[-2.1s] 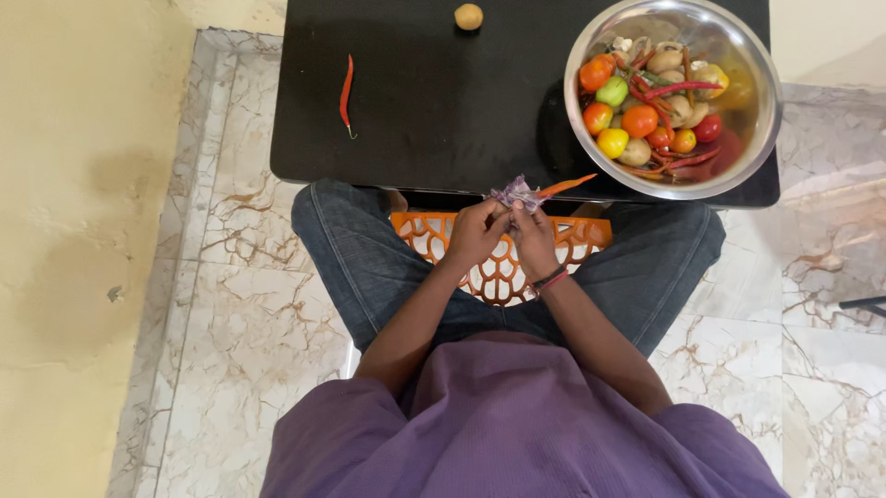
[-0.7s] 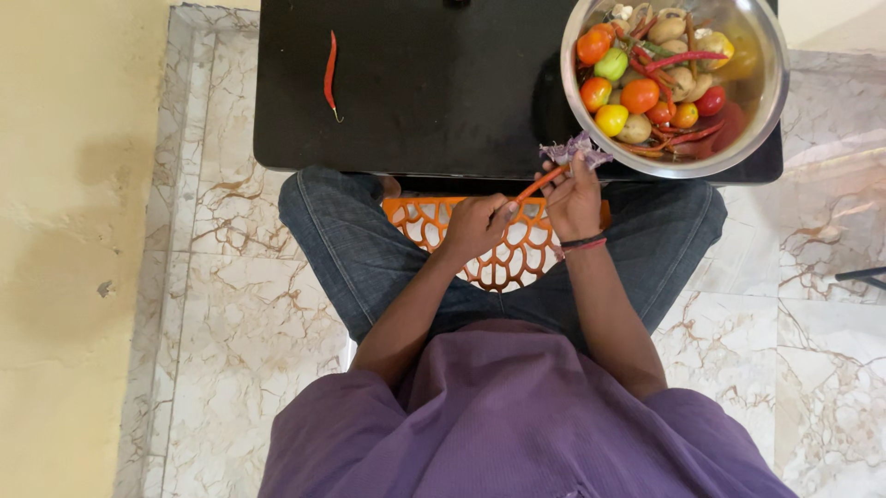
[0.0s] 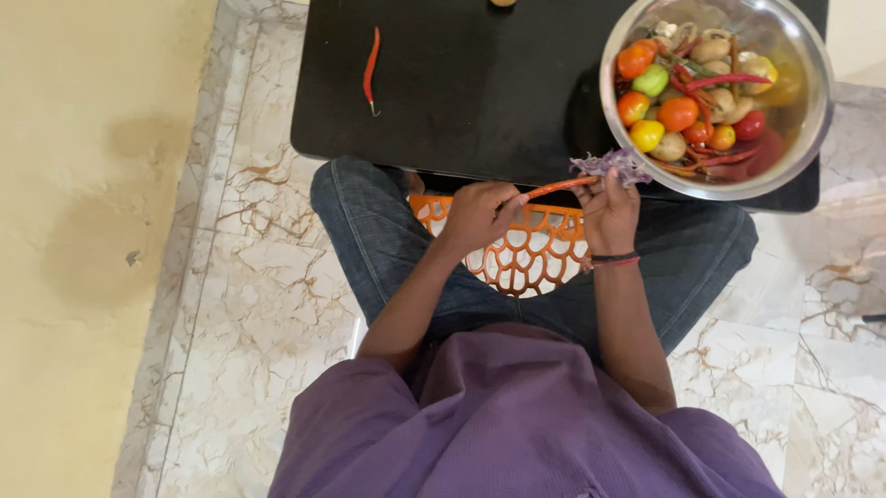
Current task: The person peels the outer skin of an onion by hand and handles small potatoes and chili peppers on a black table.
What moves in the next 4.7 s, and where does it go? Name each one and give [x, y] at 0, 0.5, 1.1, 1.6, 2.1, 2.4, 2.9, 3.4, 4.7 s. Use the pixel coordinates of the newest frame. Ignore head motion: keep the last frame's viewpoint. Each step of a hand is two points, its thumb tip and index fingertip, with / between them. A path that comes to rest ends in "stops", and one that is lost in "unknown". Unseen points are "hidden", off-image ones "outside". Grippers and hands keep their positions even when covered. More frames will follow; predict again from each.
orange-red chili pepper: [558, 185] [356, 59] [368, 66] [364, 62] [360, 76] stops
crumpled purple scrap: [613, 166] [600, 166] [591, 168] [549, 192] [560, 185] [544, 191] hidden hidden [561, 202]
left hand: [526, 198]/[512, 209] [358, 88]/[355, 103] [361, 95]/[355, 103] [372, 94]/[362, 91] [463, 102]/[459, 91] [644, 70]/[648, 48] [695, 65]/[712, 52] [700, 63]/[704, 60] [546, 207]/[544, 209]
right hand: [619, 170]/[613, 165] [604, 167]/[598, 169] [590, 173]/[584, 174] [549, 203]/[555, 174] [567, 181]/[565, 170] [547, 191]/[550, 168] [532, 215]/[537, 189] [532, 209]/[536, 192] [567, 207]/[562, 189]

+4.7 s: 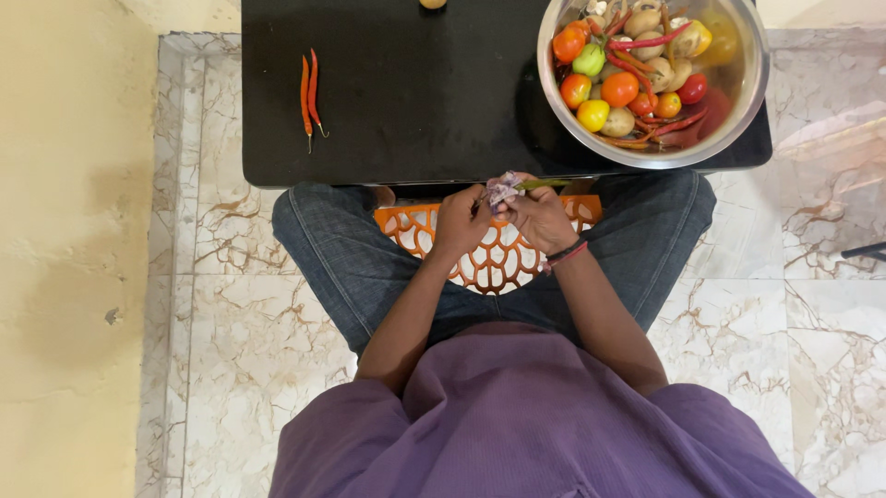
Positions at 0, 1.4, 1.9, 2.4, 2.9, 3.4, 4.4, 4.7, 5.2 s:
crumpled purple scrap: [504, 191] [486, 198] [486, 194] [495, 194] [499, 194] [503, 195] [511, 193] [513, 193] [549, 174]
green chili pepper: [534, 184] [507, 167] [516, 175] [527, 176] [524, 188] [528, 192] [529, 191] [531, 190] [494, 182]
left hand: [489, 199]/[489, 201] [481, 194]/[482, 191] [480, 197]/[480, 199] [483, 205]/[475, 213] [486, 205]/[478, 213] [486, 207]/[480, 212] [492, 205]/[490, 203] [491, 205]/[489, 203] [463, 195]/[464, 192]
right hand: [511, 194]/[503, 178] [500, 189]/[488, 185] [489, 209]/[483, 177] [496, 201]/[491, 184] [499, 198]/[494, 187] [506, 195]/[505, 182] [507, 197]/[504, 185] [511, 195]/[507, 184] [544, 176]/[547, 165]

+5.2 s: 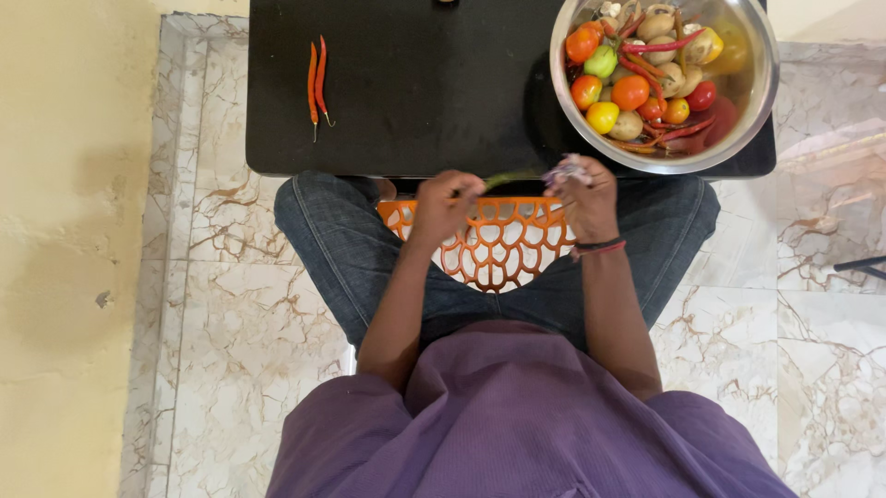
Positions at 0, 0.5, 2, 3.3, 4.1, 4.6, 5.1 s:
crumpled purple scrap: [568, 173] [512, 185] [543, 175] [527, 182] [538, 181] [558, 172] [532, 183]
green chili pepper: [512, 177] [492, 154] [498, 162] [535, 178] [524, 190] [530, 186] [536, 153]
left hand: [480, 188]/[480, 185] [472, 175]/[474, 179] [481, 180]/[484, 187] [506, 198]/[506, 200] [514, 199]/[507, 212] [514, 199]/[513, 208] [492, 181]/[496, 189]
right hand: [563, 175]/[566, 163] [515, 191]/[508, 174] [544, 176]/[543, 163] [525, 183]/[523, 180] [534, 178]/[533, 177] [555, 167]/[555, 167] [546, 168]/[534, 162]

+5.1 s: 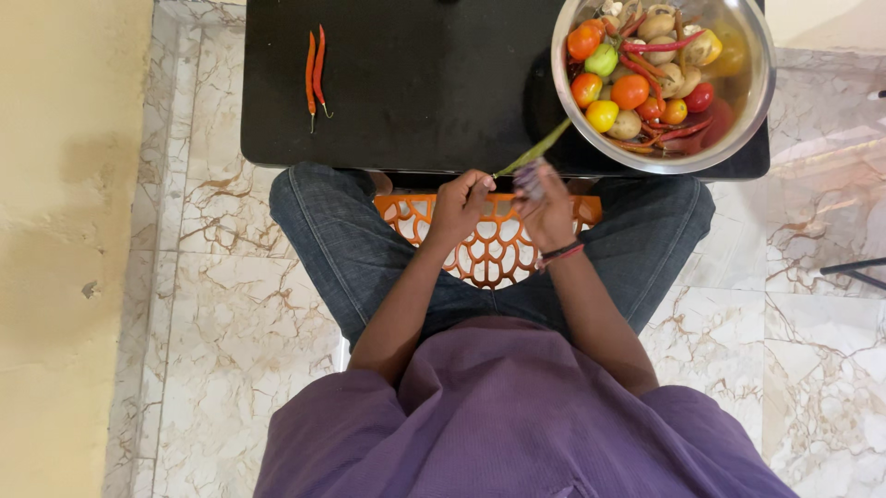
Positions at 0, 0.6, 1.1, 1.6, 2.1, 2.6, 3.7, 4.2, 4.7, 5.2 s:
crumpled purple scrap: [529, 181] [517, 190] [571, 172] [593, 164] [574, 167] [572, 165] [557, 157] [556, 158] hidden hidden
green chili pepper: [536, 151] [558, 176] [523, 183] [386, 105] [279, 65] [312, 72] [322, 72] stops
left hand: [490, 179]/[493, 186] [499, 200]/[495, 206] [481, 192]/[475, 198] [340, 140]/[344, 143] [275, 90]/[278, 97] [299, 117]/[301, 114] [619, 78]/[627, 51] [607, 32]/[621, 1] [654, 13]/[663, 0] [667, 39]/[693, 26]
right hand: [544, 166]/[531, 159] [509, 184]/[508, 183] [565, 163]/[566, 160] [586, 154]/[587, 154] [567, 158]/[568, 158] [567, 160]/[571, 154] [564, 157]/[566, 143] [564, 160]/[560, 145] [546, 168]/[546, 153] [526, 178]/[530, 165]

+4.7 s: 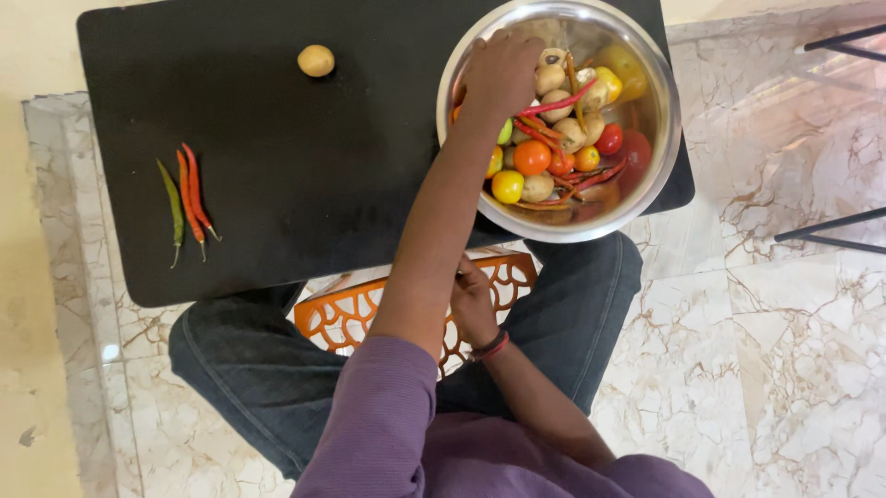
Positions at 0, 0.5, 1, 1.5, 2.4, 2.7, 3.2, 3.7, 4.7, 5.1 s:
crumpled purple scrap: hidden hidden hidden [460, 264] [409, 313] [400, 324] [407, 322] [414, 315] [410, 320] [402, 332]
small round potato: [550, 79] [549, 89] [549, 100] [434, 241] [395, 308] [389, 319] [388, 328] [388, 325] [387, 341] [384, 339]
left hand: [526, 73]/[533, 58] [550, 94]/[575, 76] [539, 122]/[555, 81] [424, 258]/[422, 215] [406, 323]/[398, 288] [402, 330]/[395, 298] [396, 341]/[388, 302] [396, 338]/[388, 306] [397, 348]/[387, 315] [394, 347]/[377, 307]
right hand: [437, 279]/[433, 265] [416, 298]/[420, 278] [423, 289]/[418, 277] [478, 271]/[474, 246] [425, 317]/[415, 308] [412, 324]/[408, 320] [412, 323]/[417, 305] [421, 320]/[425, 301] [410, 324]/[418, 301] [406, 332]/[407, 310]

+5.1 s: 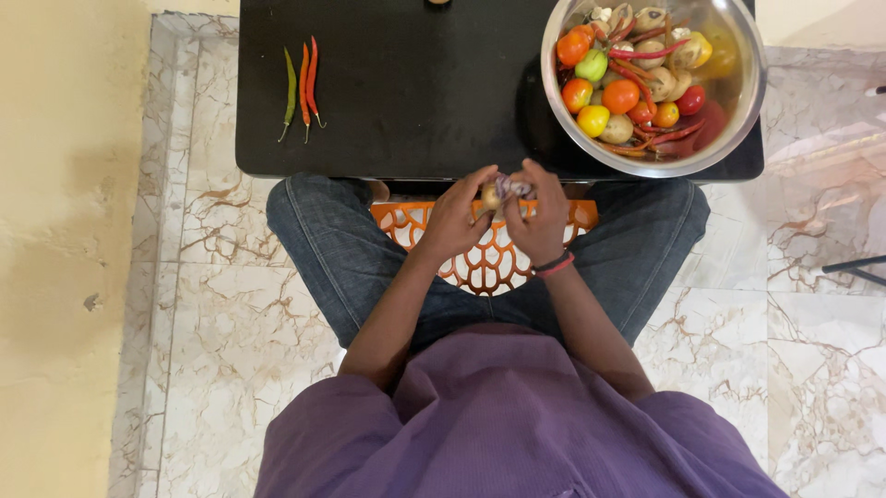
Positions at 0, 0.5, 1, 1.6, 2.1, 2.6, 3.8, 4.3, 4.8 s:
right hand: [512, 193]/[526, 162] [507, 205]/[508, 180] [518, 189]/[522, 166] [515, 192]/[518, 167] [513, 199]/[513, 180] [516, 190]/[511, 180] [520, 188]/[513, 177] [515, 193]/[521, 164] [509, 200]/[521, 163]

